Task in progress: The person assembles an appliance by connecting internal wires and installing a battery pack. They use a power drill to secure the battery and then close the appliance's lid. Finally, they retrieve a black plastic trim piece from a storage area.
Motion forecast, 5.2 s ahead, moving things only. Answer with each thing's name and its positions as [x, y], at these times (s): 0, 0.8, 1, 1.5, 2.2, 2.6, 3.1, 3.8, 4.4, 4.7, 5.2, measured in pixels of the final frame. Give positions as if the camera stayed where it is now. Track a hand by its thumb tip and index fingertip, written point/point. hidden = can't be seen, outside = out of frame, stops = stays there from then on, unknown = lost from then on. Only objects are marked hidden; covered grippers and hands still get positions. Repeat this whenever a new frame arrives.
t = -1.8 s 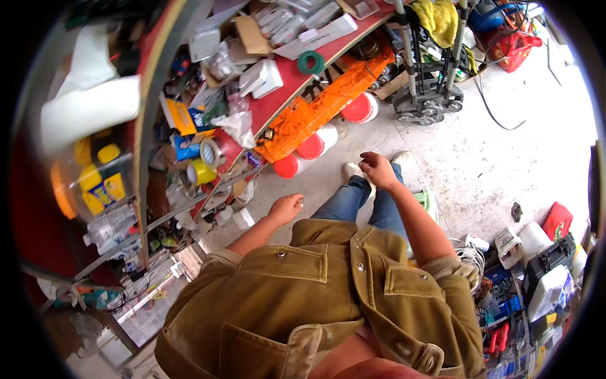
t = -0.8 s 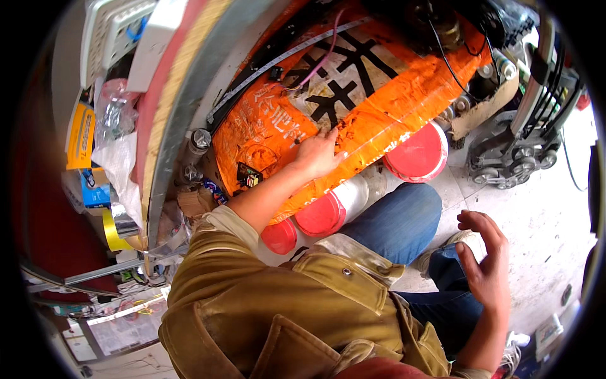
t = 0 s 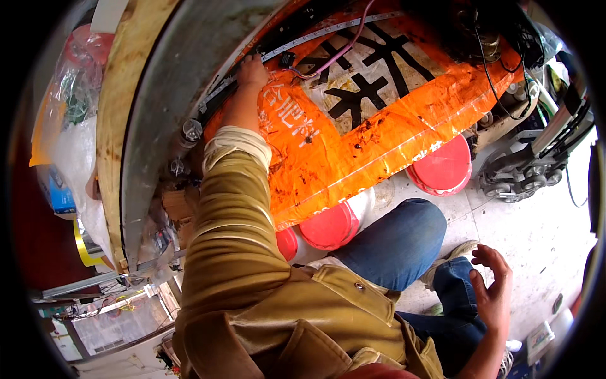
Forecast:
long glossy black trim panel: hidden hidden hidden hidden hidden hidden hidden [260, 20] [256, 27] [252, 32] [258, 48]
black plastic rail with white tabs: [279, 33] [279, 33] [282, 37] [289, 46] [301, 62] [291, 78] stops
thin white LED strip: [292, 44] [304, 63] [320, 54] [321, 50] [345, 41] [345, 41] [345, 41] [345, 41] [345, 41] hidden hidden
left hand: [265, 67]/[258, 55] [272, 68]/[257, 54] [285, 52]/[268, 29] [286, 52]/[277, 26] [285, 96]/[269, 68] [280, 74]/[261, 53] [285, 49]/[280, 30] [277, 42]/[255, 17] [262, 39]/[235, 13] [255, 52]/[229, 24] [251, 93]/[219, 65]
right hand: [476, 275]/[483, 248] [477, 270]/[483, 244] [482, 271]/[487, 249] [470, 288]/[476, 266] [475, 277]/[479, 251] [476, 272]/[480, 247] [477, 281]/[485, 264] [466, 288]/[474, 267] [463, 283]/[471, 259] [463, 277]/[470, 253] [464, 253]/[471, 230]

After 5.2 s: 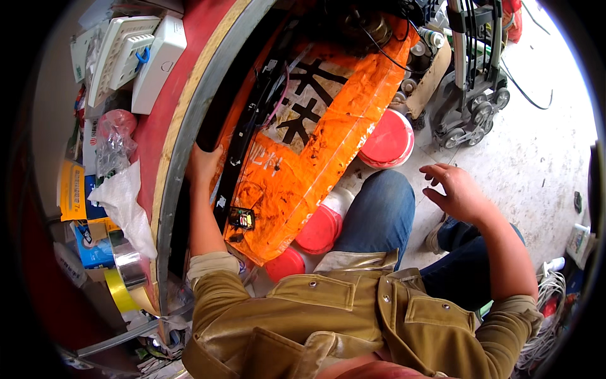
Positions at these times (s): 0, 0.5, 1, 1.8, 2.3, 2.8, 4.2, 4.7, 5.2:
long glossy black trim panel: [218, 112] [220, 121] [224, 124] [329, 104] [436, 130] [495, 156] hidden hidden hidden
left hand: [223, 146]/[194, 132] [216, 174]/[187, 158] [213, 190]/[186, 174] [247, 194]/[223, 157] [355, 182]/[358, 119] [466, 205]/[475, 116] unknown
right hand: [429, 193]/[425, 173] [428, 182]/[423, 164] [425, 178]/[420, 162] [409, 185]/[404, 164] [413, 210]/[410, 208] [444, 191]/[440, 183] unknown

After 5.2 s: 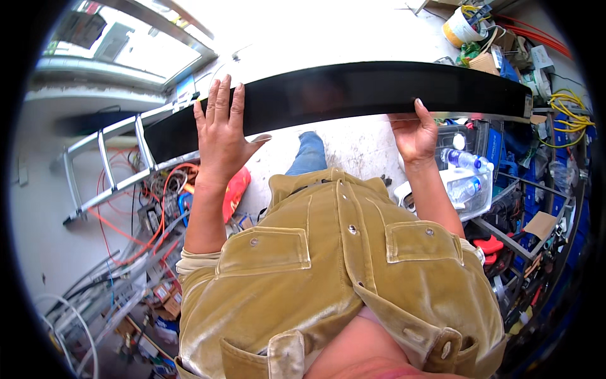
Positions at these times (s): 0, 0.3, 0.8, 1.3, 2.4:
long glossy black trim panel: [346, 90] [351, 7] outside outside hidden
left hand: [264, 135]/[243, 85] [259, 48]/[257, 9] outside outside outside
right hand: [418, 102]/[411, 91] [396, 17]/[396, 11] outside outside unknown

